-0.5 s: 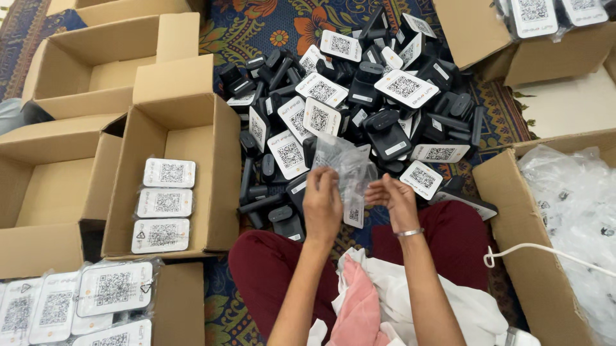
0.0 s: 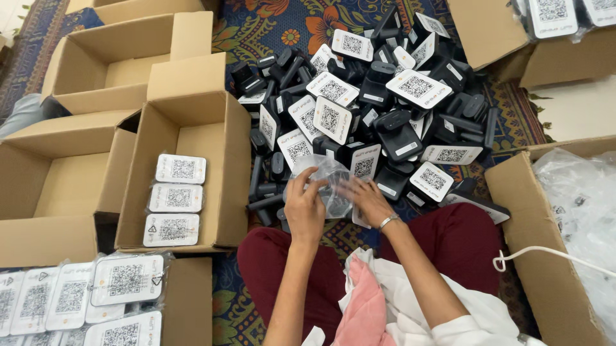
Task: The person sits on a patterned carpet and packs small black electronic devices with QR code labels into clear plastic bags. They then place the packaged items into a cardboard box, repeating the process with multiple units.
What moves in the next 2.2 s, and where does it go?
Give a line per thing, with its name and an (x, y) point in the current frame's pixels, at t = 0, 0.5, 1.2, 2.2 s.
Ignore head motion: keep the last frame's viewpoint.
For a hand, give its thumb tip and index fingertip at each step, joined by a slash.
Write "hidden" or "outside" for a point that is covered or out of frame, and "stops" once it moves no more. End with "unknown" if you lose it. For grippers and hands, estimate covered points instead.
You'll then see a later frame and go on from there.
clear plastic bag: (328, 185) (329, 193) (349, 181) (370, 207)
black device with white QR label: (363, 211) (388, 196) (383, 184) (370, 214)
left hand: (315, 192)/(323, 181) (311, 185)/(320, 165) (337, 176)/(351, 144) (355, 193)/(350, 171)
right hand: (363, 215)/(340, 191) (406, 185)/(410, 178) (415, 173)/(400, 172) (366, 188)/(361, 185)

